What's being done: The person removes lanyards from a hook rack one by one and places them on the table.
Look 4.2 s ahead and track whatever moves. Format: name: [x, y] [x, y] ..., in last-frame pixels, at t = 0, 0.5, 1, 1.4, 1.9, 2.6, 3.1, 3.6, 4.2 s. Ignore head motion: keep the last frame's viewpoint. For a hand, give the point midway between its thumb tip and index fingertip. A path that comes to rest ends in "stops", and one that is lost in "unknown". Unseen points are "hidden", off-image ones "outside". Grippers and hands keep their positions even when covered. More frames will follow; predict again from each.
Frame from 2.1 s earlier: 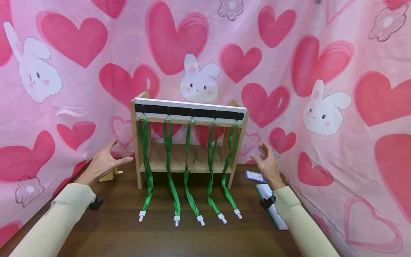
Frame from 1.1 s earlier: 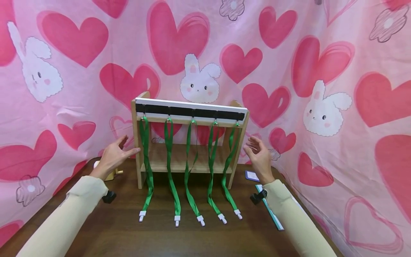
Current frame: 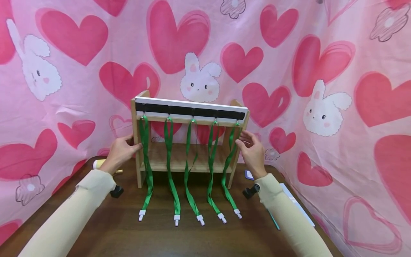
green lanyard with white clip: [225, 168] [225, 168] [225, 168] [226, 167] [227, 166] [230, 167] [233, 166] [242, 166] [254, 174]
right hand: [240, 136] [238, 132] [238, 128] [238, 125] [240, 120] [244, 118] [250, 120] [264, 125] [277, 134]

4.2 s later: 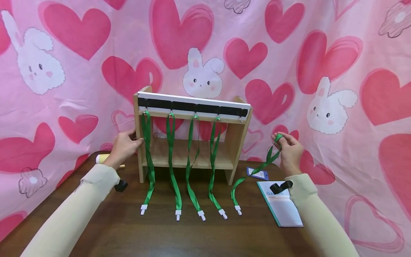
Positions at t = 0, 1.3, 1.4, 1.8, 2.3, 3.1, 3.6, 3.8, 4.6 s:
green lanyard with white clip: [256, 171] [256, 200] [255, 199] [247, 198] [238, 196] [239, 196] [239, 196] [239, 196] [242, 198]
right hand: [280, 132] [262, 172] [258, 173] [242, 176] [239, 173] [242, 178] [242, 180] [242, 180] [251, 171]

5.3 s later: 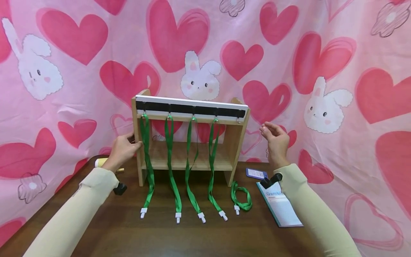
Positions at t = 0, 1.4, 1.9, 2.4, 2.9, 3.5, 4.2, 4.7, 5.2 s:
green lanyard with white clip: [212, 168] [205, 168] [205, 168] [206, 169] [213, 171] [226, 176] [227, 193] [223, 197] [221, 197]
right hand: [265, 125] [211, 124] [211, 123] [215, 121] [229, 122] [244, 137] [240, 159] [229, 174] [224, 175]

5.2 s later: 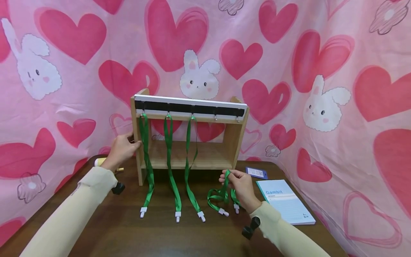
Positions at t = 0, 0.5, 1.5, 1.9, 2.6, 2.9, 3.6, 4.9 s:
right hand: [223, 173] [221, 174] [225, 180] stops

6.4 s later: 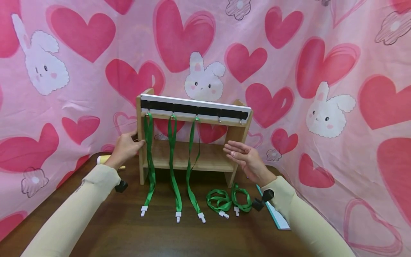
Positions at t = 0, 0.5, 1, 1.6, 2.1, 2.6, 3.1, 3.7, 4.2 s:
right hand: [230, 147] [232, 124] [212, 114] [199, 117] [193, 121] [188, 119] [190, 121] [195, 126] [207, 132]

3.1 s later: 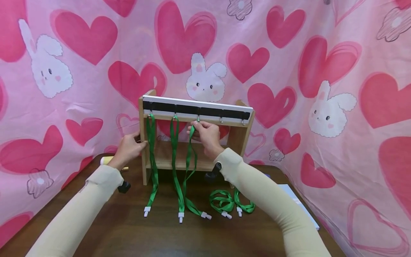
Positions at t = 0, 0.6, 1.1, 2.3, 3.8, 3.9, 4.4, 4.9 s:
green lanyard with white clip: [187, 171] [188, 171] [195, 173] [213, 193] [197, 205] stops
right hand: [191, 122] [196, 127] [209, 133] [215, 165] [198, 188] stops

